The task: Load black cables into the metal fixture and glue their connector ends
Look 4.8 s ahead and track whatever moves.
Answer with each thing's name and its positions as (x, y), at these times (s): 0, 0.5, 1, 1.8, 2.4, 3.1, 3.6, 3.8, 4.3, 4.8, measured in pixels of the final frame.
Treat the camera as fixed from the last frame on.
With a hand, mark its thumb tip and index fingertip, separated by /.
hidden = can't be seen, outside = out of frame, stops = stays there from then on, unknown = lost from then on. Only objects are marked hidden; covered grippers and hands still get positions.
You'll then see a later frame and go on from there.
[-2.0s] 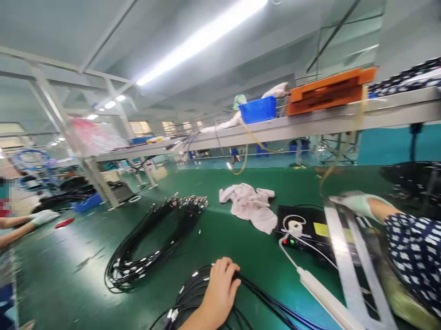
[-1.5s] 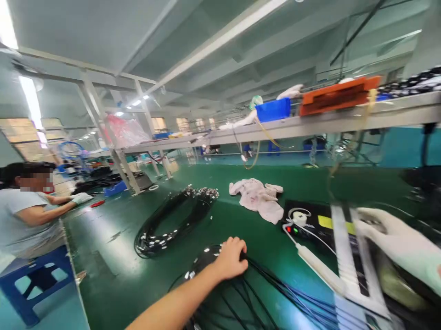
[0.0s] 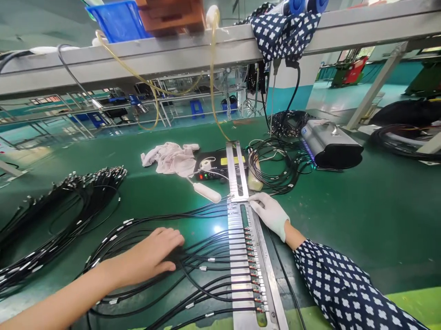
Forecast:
bundle of black cables: (148, 266) (149, 264) (148, 262) (145, 260) (142, 256) (145, 253) (143, 250) (141, 257) (149, 266) (148, 264)
left hand: (177, 265)/(183, 254) (170, 273)/(160, 285) unknown

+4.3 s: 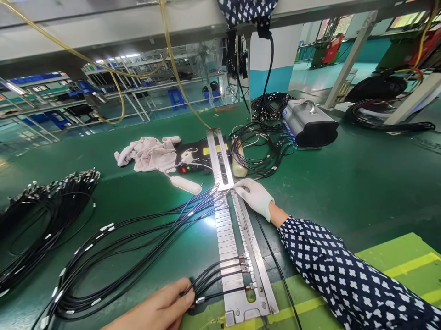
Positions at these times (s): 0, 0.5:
left hand: (200, 295)/(190, 310) (182, 265)/(177, 289)

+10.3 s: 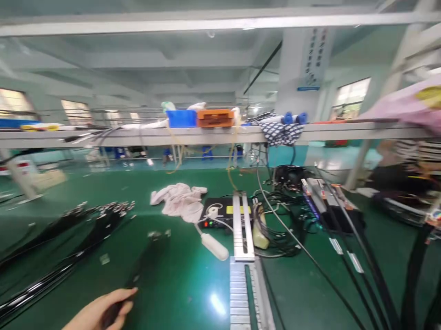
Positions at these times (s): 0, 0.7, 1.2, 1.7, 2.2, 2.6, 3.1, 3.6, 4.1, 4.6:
bundle of black cables: hidden hidden (166, 289) (144, 324) outside stops
single black cable: hidden hidden hidden (183, 285) (192, 292) (227, 280) (213, 273) (219, 270) (219, 269) (227, 256)

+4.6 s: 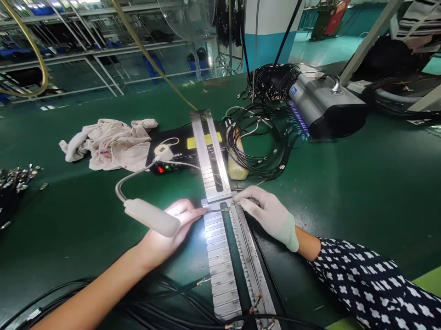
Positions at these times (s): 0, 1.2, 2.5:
bundle of black cables: (134, 303) (113, 312) (139, 303)
single black cable: (186, 215) (143, 239) (143, 239)
left hand: (195, 217)/(209, 210) outside (187, 228)/(206, 218)

